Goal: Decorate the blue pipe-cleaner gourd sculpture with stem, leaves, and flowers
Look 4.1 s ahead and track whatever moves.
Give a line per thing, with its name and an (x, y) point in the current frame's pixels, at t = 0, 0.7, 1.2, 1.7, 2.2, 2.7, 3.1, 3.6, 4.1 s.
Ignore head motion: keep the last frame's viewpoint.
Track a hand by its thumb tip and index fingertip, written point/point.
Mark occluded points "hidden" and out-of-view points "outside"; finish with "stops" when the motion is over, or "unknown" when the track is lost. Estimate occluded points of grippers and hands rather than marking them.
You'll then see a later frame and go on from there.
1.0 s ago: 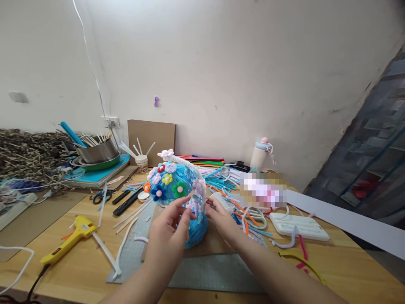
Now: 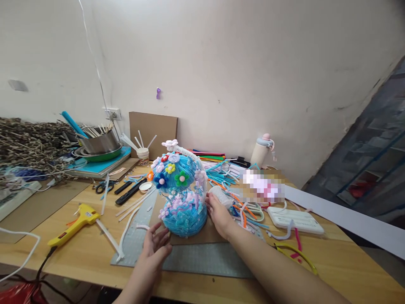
left hand: (169, 240)/(159, 225) (158, 220)/(158, 205) (153, 193)/(151, 186) (174, 181)/(174, 182) (171, 179)/(171, 180) (174, 178)/(175, 180) (175, 177)/(175, 180) (177, 176)/(176, 181) (177, 183)/(179, 185)
right hand: (210, 193)/(203, 194) (202, 222)/(203, 211) (198, 242)/(194, 234) (196, 168)/(190, 169) (195, 171)/(187, 171) (188, 170)/(185, 173) (181, 178)/(176, 173) (181, 178)/(180, 175) (191, 166)/(192, 166)

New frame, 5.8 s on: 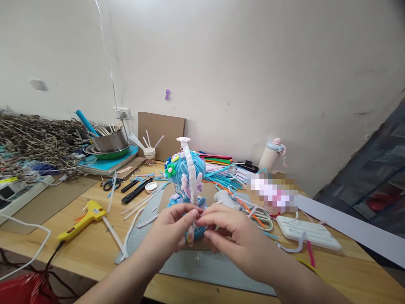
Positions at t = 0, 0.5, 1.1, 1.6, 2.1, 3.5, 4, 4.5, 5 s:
left hand: (202, 211)/(200, 216) (192, 212)/(186, 214) (182, 203)/(179, 204) (182, 195)/(181, 196) (184, 192)/(186, 192) (183, 188)/(192, 193) (177, 202)/(179, 197) (179, 213)/(184, 212) (179, 216)/(184, 215)
right hand: (207, 234)/(195, 236) (211, 211)/(202, 209) (209, 190)/(202, 196) (205, 194)/(197, 199) (203, 194)/(191, 199) (205, 199)/(195, 198) (206, 195)/(201, 196) (206, 201)/(198, 198) (208, 197)/(202, 197)

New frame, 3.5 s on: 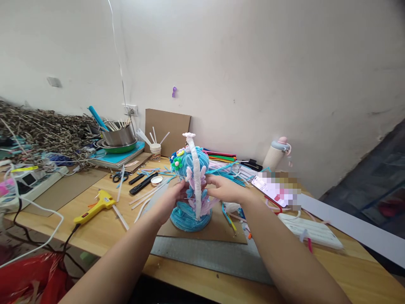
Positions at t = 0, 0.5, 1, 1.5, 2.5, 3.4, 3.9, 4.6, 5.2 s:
left hand: (188, 179)/(196, 185) (182, 192)/(184, 188) (183, 203)/(188, 202) (184, 205)/(188, 205) (189, 201)/(193, 190) (202, 225)/(201, 224) (200, 225)/(200, 225) (195, 225)/(192, 224) (193, 228)/(195, 227)
right hand: (208, 192)/(198, 190) (209, 188)/(204, 188) (209, 193)/(201, 190) (211, 190)/(205, 189) (209, 200)/(203, 204) (204, 225)/(208, 223) (202, 235)/(200, 226) (211, 229)/(213, 222) (212, 218)/(208, 203)

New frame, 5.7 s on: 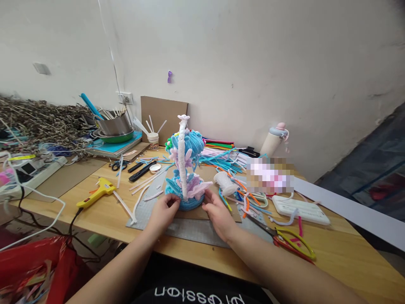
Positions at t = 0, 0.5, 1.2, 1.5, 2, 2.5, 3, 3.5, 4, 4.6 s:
left hand: (180, 201)/(180, 203) (181, 207)/(179, 197) (182, 205)/(182, 191) (182, 205)/(181, 191) (184, 203)/(183, 192) (185, 202)/(184, 191) (186, 200)/(183, 191) (185, 198)/(184, 191) (187, 199)/(184, 192) (181, 204)/(180, 202)
right hand: (204, 206)/(203, 188) (208, 200)/(210, 188) (206, 202)/(208, 190) (206, 202)/(207, 191) (206, 202)/(207, 191) (203, 187)/(199, 193) (197, 185)/(187, 194) stops

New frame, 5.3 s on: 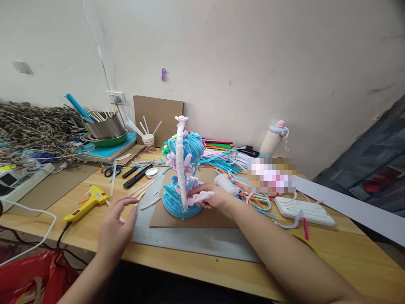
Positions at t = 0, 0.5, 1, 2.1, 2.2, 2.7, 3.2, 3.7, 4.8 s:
yellow hot glue gun: (92, 201) (92, 201) (91, 201) (136, 224) (142, 227) (153, 222) stops
left hand: (136, 208)/(137, 204) (136, 207)/(137, 201) (91, 207)/(81, 206) unknown
right hand: (193, 198)/(186, 198) (197, 201)/(189, 198) (206, 218)/(206, 215) (196, 224)/(196, 229) stops

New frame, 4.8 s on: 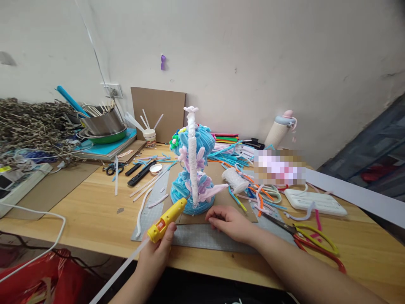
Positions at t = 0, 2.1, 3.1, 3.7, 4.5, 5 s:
yellow hot glue gun: (166, 220) hidden (91, 205) stops
right hand: (211, 221)/(207, 224) (227, 183)/(222, 183) (201, 195)/(196, 193) (200, 195)/(196, 194) (197, 192)/(196, 192) (196, 193)/(195, 191)

